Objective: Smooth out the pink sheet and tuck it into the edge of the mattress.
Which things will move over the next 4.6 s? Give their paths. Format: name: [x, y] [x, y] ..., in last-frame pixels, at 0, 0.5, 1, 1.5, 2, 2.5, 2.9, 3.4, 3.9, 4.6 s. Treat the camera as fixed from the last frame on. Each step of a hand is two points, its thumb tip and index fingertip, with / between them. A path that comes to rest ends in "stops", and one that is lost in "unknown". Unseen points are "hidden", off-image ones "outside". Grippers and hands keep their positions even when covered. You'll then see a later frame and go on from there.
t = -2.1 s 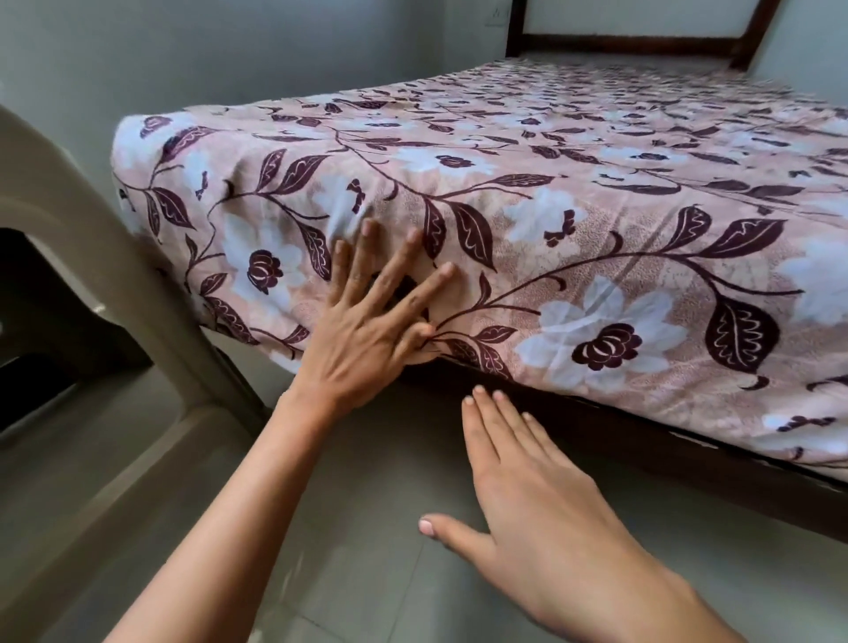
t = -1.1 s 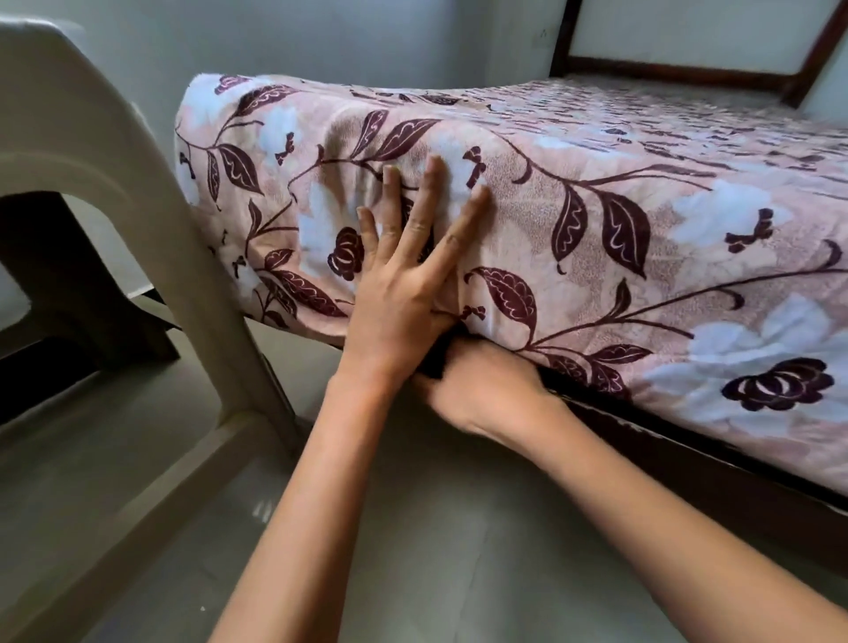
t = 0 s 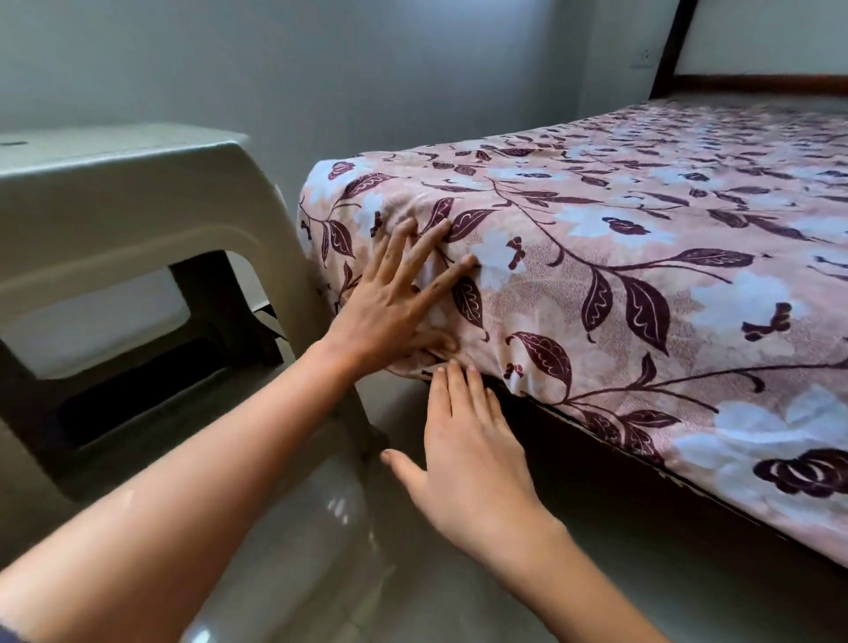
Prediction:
pink floral bed sheet: [623, 252] [536, 241] [525, 224] [526, 226] [527, 232] [529, 230] [514, 230] [696, 289] stops
left hand: [461, 328]/[471, 244] [434, 313]/[449, 257] [422, 255]/[446, 217] [433, 328]/[447, 252] [372, 273]/[380, 196] [370, 268]/[399, 171] [382, 271]/[387, 211] [475, 227]/[466, 154] [653, 59]/[659, 60] unknown
right hand: [380, 430]/[441, 340] [366, 420]/[415, 332] [360, 387]/[418, 322] [341, 436]/[406, 387] [344, 445]/[387, 369] [346, 307]/[362, 275] [339, 436]/[398, 373] [382, 417]/[434, 338] [761, 191]/[819, 131] unknown

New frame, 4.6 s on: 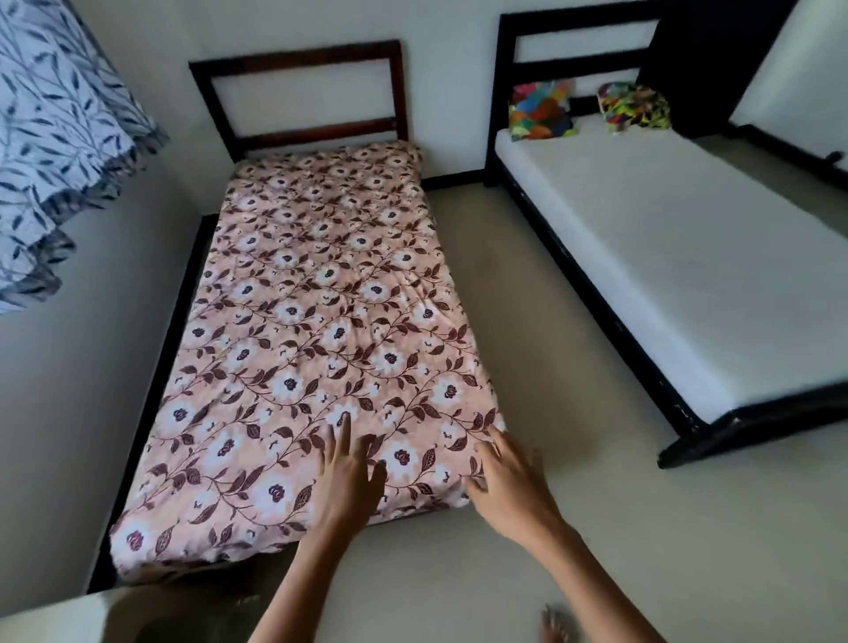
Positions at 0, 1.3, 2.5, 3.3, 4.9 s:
pink floral bed sheet: [322, 318] [322, 318] [455, 376] [447, 378] [457, 360]
left hand: [385, 451]/[376, 423] [509, 433]/[507, 433] [510, 435]/[499, 430] [503, 427]/[498, 426] unknown
right hand: [464, 472]/[473, 446] [512, 430]/[510, 438] [507, 437]/[512, 448] [537, 451]/[530, 448] [496, 413]/[474, 401]

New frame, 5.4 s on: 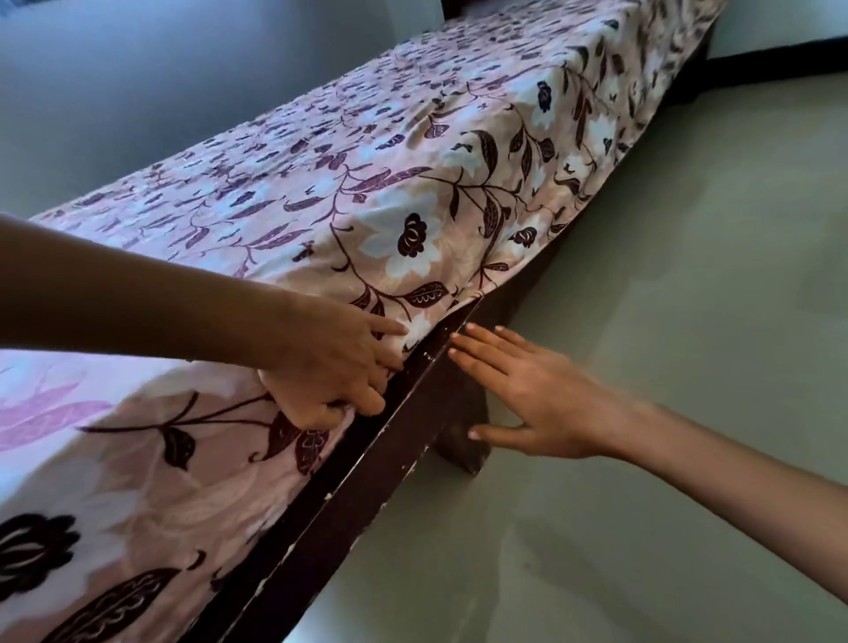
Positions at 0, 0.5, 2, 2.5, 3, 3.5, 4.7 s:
pink floral bed sheet: [357, 201] [393, 152] [448, 111] [467, 88] [498, 79] [505, 74] [519, 52]
right hand: [470, 425]/[466, 354] [478, 347]/[453, 283] [519, 257]/[497, 211] [551, 273]/[527, 223] [610, 208]/[576, 178] [605, 202]/[568, 154] [639, 152]/[606, 108]

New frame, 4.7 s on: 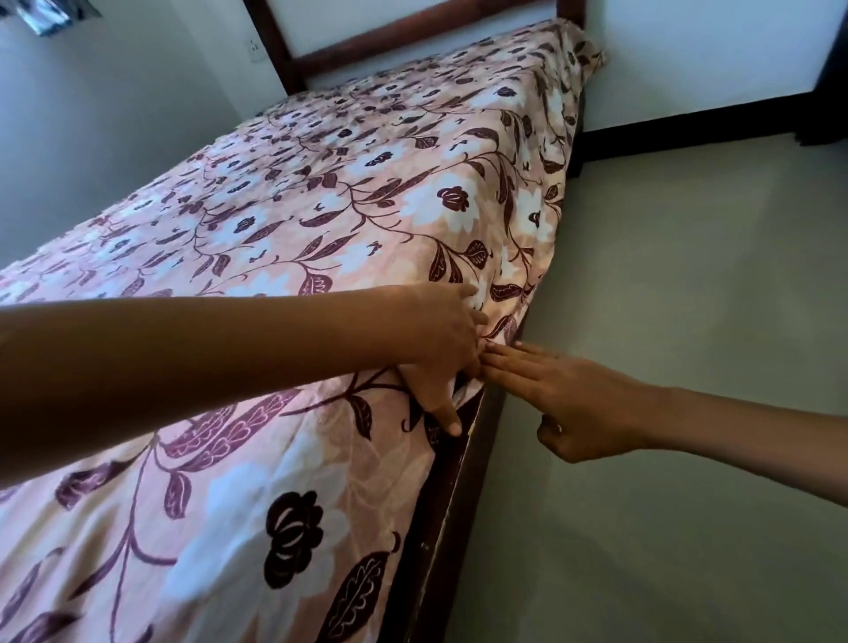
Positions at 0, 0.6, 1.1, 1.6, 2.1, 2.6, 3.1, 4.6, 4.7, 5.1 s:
pink floral bed sheet: [305, 272] [333, 233] [379, 212] [415, 166] [409, 155] [429, 152] [445, 112] [488, 92] stops
left hand: [467, 425]/[487, 363] [451, 384]/[467, 354] [508, 318]/[502, 298] [519, 262]/[527, 250] [518, 243]/[520, 234] [534, 242]/[528, 231] [536, 199]/[538, 182] unknown
right hand: [542, 422]/[474, 350] [475, 359]/[437, 331] [592, 345]/[562, 271] [572, 285]/[536, 227] [540, 256]/[499, 235] [625, 241]/[596, 203] [568, 188]/[542, 154] [593, 153]/[560, 131] [595, 152]/[562, 124] [597, 160]/[566, 136]

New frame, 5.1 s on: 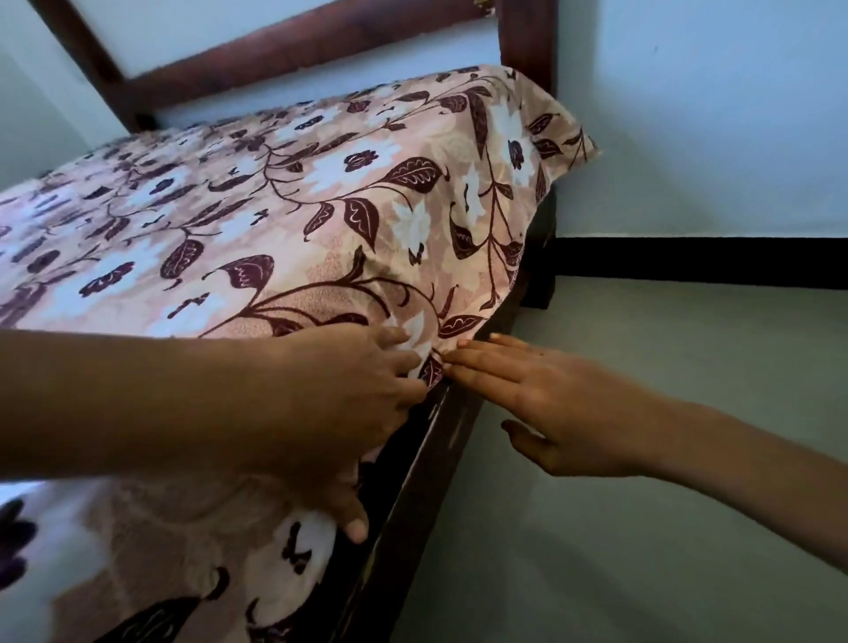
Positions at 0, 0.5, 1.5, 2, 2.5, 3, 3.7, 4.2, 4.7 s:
pink floral bed sheet: [252, 292] [219, 388] [269, 285] [285, 264] [288, 248] [306, 274] [340, 226] [348, 221] [343, 229]
left hand: [374, 510]/[414, 397] [379, 446]/[401, 404] [466, 308]/[477, 277] [475, 299]/[470, 280] [501, 232]/[528, 190] [502, 238]/[513, 214] [512, 200]/[495, 205] [509, 217]/[501, 221] [512, 197]/[521, 193]
right hand: [528, 446]/[462, 370] [444, 411]/[405, 349] [533, 287]/[498, 225] [525, 289]/[490, 225] [532, 228]/[525, 168] [564, 195]/[543, 145] [513, 182]/[515, 195] [577, 135]/[574, 116] [552, 179]/[531, 159]

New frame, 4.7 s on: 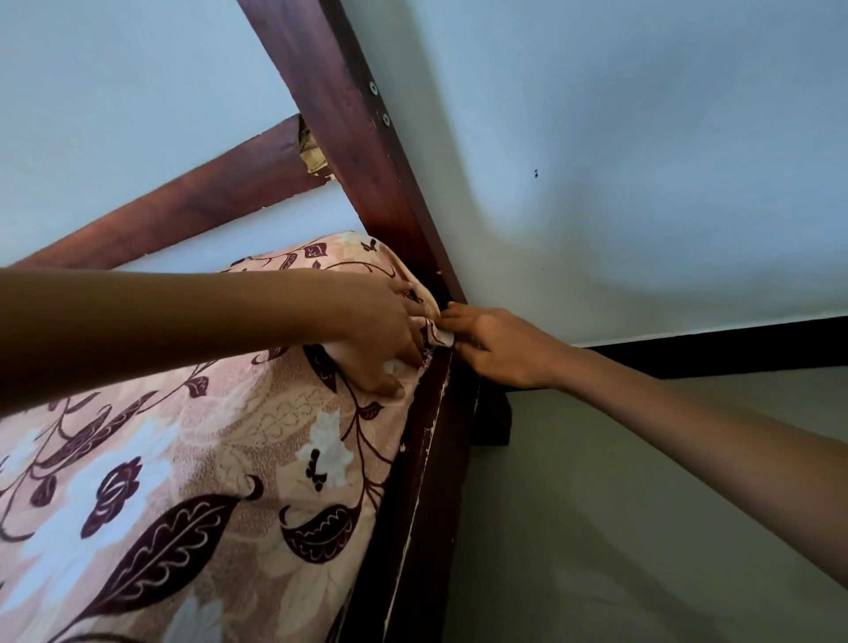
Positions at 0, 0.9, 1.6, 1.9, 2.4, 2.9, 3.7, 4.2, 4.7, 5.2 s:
left hand: [409, 389]/[426, 361] [418, 388]/[442, 358] [325, 486]/[339, 332] [328, 493]/[325, 330] unknown
right hand: [459, 339]/[430, 315] [482, 379]/[454, 315] [335, 337]/[314, 286] [330, 304]/[321, 309] [49, 218]/[100, 214] unknown

